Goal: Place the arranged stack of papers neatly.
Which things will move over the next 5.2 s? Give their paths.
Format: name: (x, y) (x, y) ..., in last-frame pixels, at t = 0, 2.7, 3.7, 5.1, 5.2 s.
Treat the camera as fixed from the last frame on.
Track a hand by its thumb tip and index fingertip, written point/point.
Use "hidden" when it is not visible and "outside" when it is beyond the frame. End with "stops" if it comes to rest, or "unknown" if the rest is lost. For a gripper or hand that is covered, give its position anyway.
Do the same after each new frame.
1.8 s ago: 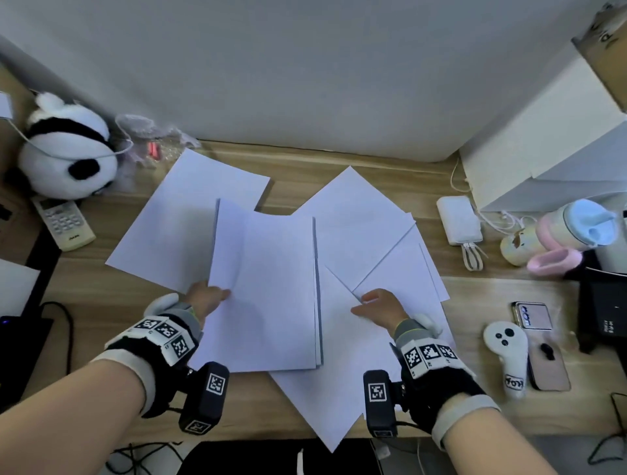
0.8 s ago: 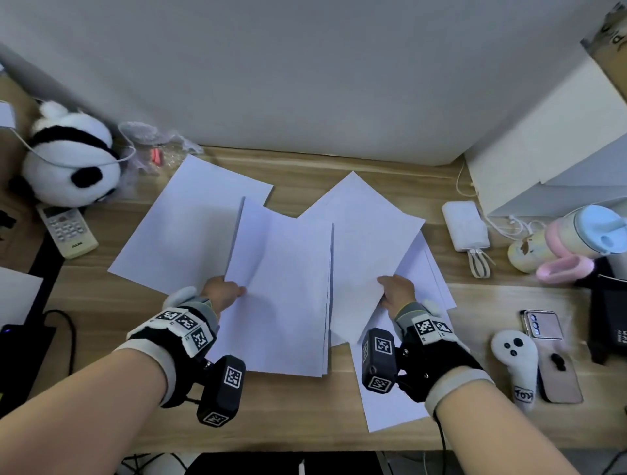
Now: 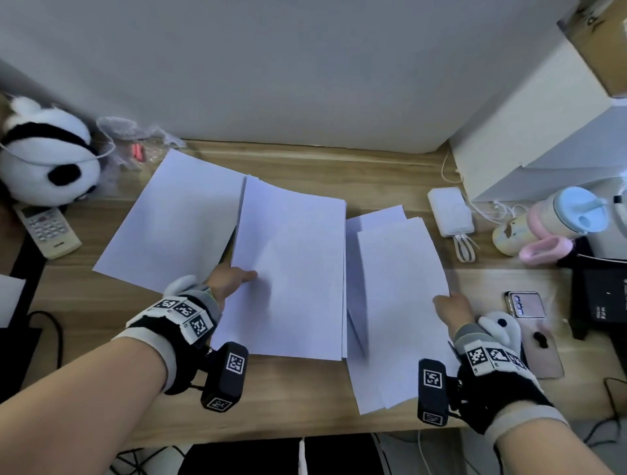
stack of white papers: (289, 271) (294, 288) (305, 290) (315, 269) (313, 267)
white paper sheet: (370, 223) (392, 236) hidden hidden hidden
left hand: (258, 271)/(239, 271) (257, 302)/(242, 299) (257, 263)/(255, 272) (199, 242)/(202, 234) (164, 226)/(167, 218)
right hand: (439, 302)/(434, 290) (384, 279)/(383, 280) (349, 287)/(345, 281) (351, 282)/(359, 281) (351, 282)/(354, 280)

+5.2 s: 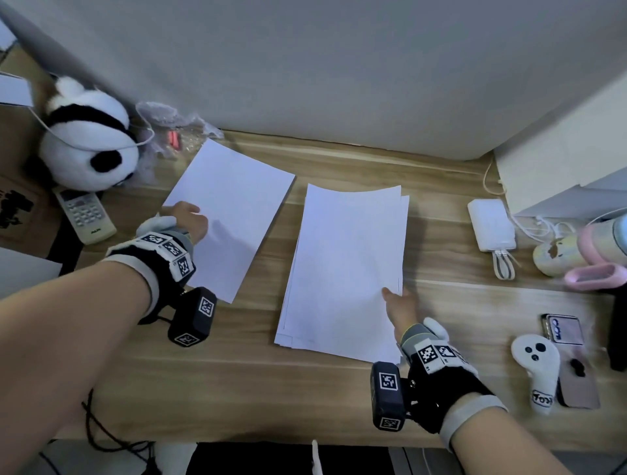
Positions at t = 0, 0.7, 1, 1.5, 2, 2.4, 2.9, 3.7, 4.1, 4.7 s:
stack of white papers: (345, 272) (339, 265) (350, 273) (350, 277) (347, 271) (346, 273) (367, 203) (366, 223) (370, 222) (355, 229)
white paper sheet: (223, 214) (252, 215) (258, 181) (338, 259) hidden hidden hidden hidden hidden hidden
left hand: (200, 220)/(202, 212) (195, 221)/(191, 221) (210, 182)/(212, 180) (294, 255)/(292, 252) (303, 264)/(291, 258) (315, 292)/(300, 289) (327, 243)/(310, 224) (334, 240)/(326, 223) (329, 239)/(323, 224) (336, 247)/(327, 231)
right hand: (384, 291)/(386, 288) (378, 284)/(380, 281) (389, 294)/(391, 287) (398, 278)/(382, 286) (379, 281)/(384, 280) (376, 286)/(379, 285) (397, 236)/(404, 231) (408, 235)/(405, 225) (483, 172)/(455, 185) (401, 141)/(390, 114)

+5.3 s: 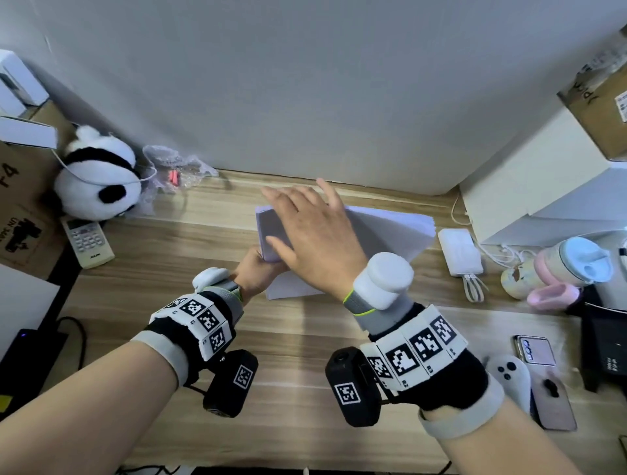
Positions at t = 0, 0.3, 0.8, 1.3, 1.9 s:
stack of white papers: (343, 247) (330, 247) (333, 256) (323, 251) (308, 290)
left hand: (289, 258)/(290, 255) (298, 262)/(295, 255) (304, 267)/(294, 250) (282, 256)/(283, 251) (266, 291)/(261, 280)
right hand: (267, 236)/(262, 184) (374, 211)/(380, 200) (365, 253)/(363, 242) (365, 260)/(358, 259) (352, 291)/(350, 291)

